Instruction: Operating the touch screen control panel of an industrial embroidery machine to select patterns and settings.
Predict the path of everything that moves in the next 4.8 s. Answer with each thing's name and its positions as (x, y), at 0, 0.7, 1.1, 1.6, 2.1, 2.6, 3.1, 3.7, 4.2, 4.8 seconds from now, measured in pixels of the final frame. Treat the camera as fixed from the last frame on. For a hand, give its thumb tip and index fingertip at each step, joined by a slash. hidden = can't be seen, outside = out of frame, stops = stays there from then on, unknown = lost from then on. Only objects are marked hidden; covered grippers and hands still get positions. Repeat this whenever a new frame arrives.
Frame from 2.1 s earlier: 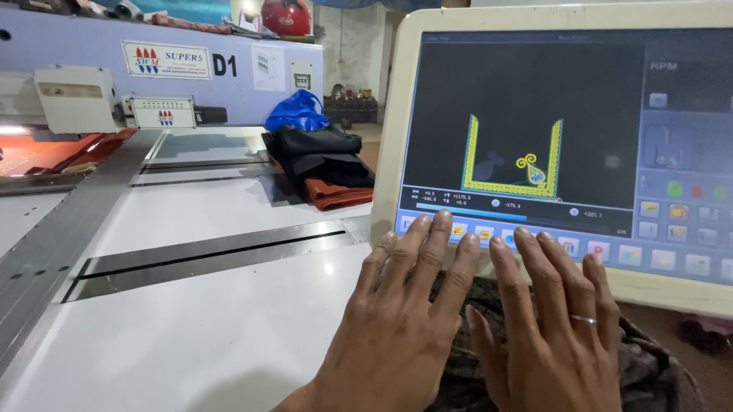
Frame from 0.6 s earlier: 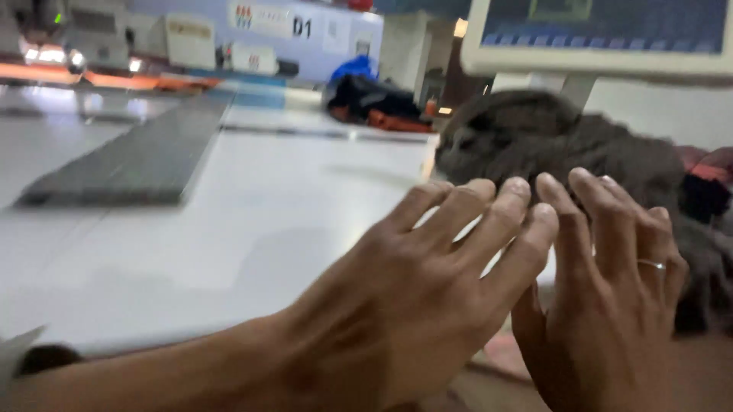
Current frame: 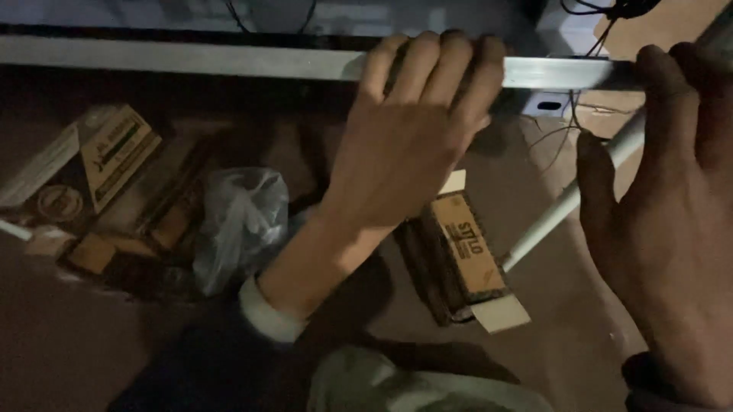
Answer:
long metal start/stop bar: (309, 64) (292, 253) hidden hidden hidden hidden hidden hidden hidden hidden
left hand: (479, 89)/(484, 54) (403, 274)/(406, 253) (534, 195)/(537, 176) (554, 66)/(563, 52) (566, 67)/(576, 48) (575, 28)/outside (567, 12)/outside (551, 22)/outside (551, 24)/outside (549, 24)/outside
right hand: (590, 140)/(647, 61) (509, 299)/(492, 263) (615, 114)/(615, 102) (575, 55)/(592, 22) (586, 31)/(596, 5) (587, 26)/outside (592, 25)/(602, 2) (591, 25)/outside (589, 27)/outside (588, 33)/(602, 4)

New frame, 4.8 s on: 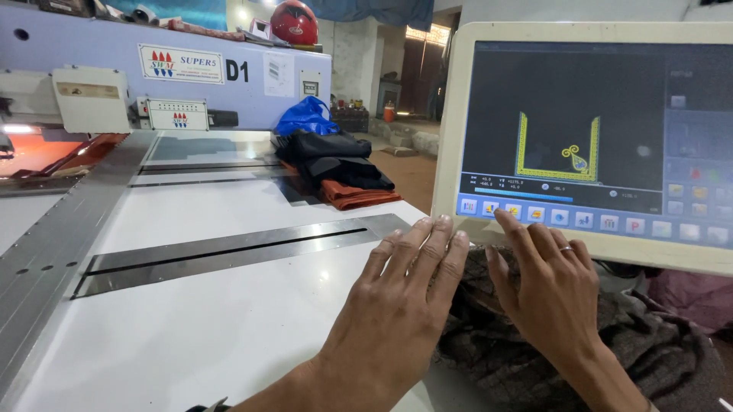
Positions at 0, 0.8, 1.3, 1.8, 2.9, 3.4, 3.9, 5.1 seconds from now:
left hand: (436, 289)/(465, 238) (437, 288)/(466, 239) (466, 318)/(489, 262) outside outside outside outside outside
right hand: (490, 251)/(499, 212) (487, 250)/(492, 211) (486, 283)/(489, 233) outside outside outside outside outside

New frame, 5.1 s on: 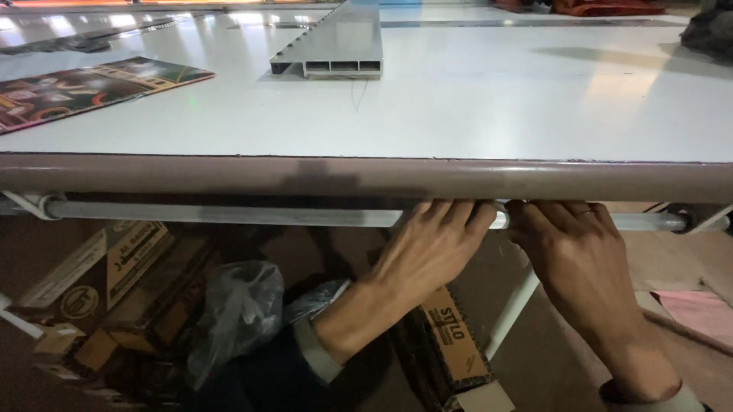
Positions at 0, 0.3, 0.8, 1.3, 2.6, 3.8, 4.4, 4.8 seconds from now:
long metal start/stop bar: (349, 216) (349, 218) (352, 216) (349, 217) (393, 225) hidden hidden hidden
left hand: (473, 219)/(488, 199) (471, 217)/(484, 207) (473, 215)/(486, 200) (475, 222)/(490, 204) (623, 306)/(617, 276) outside outside outside
right hand: (513, 241)/(512, 207) (511, 233)/(515, 216) (515, 238)/(510, 205) (520, 238)/(518, 206) (613, 281)/(600, 251) outside outside outside

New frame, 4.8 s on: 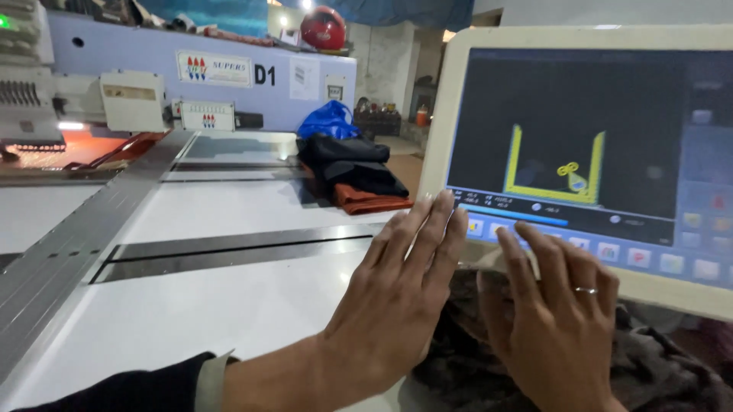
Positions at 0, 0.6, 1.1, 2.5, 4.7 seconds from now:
left hand: (427, 286)/(466, 215) (418, 277)/(448, 214) (422, 325)/(458, 270) (690, 320)/outside outside
right hand: (486, 272)/(500, 230) (462, 279)/(480, 229) (467, 363)/(466, 342) (718, 330)/outside unknown

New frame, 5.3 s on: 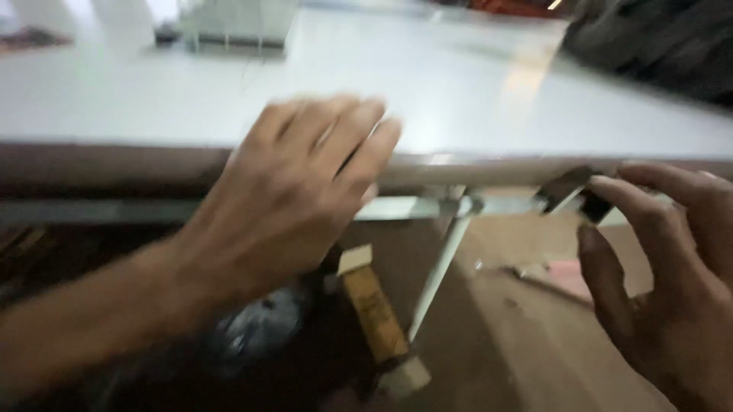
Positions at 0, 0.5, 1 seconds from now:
left hand: (378, 178)/(395, 123) (699, 37)/outside (705, 63)/outside
right hand: (603, 220)/(607, 182) outside outside

